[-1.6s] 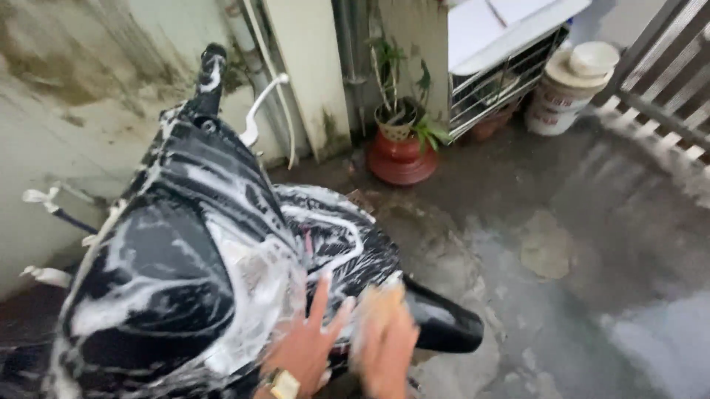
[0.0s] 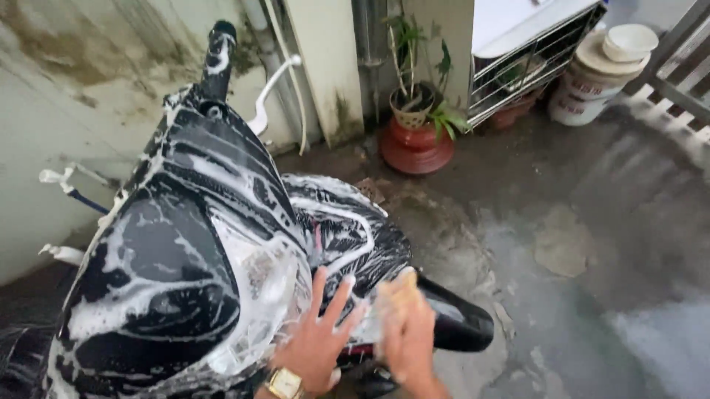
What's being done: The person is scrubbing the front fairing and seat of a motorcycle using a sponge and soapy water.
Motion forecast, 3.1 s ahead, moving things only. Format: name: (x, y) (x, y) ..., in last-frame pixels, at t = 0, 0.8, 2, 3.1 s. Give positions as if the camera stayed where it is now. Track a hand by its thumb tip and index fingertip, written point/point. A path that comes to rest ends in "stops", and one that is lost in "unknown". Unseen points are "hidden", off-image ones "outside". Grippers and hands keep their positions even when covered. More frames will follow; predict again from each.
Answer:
yellow soapy sponge: (396, 295) (421, 304) (409, 245) (372, 227)
left hand: (335, 368)/(364, 316) (329, 355)/(362, 309) (323, 326)/(362, 308) (349, 320)/(359, 309)
right hand: (396, 308)/(397, 292) (414, 311)/(413, 310) (403, 243)/(409, 236) (372, 244)/(366, 228)

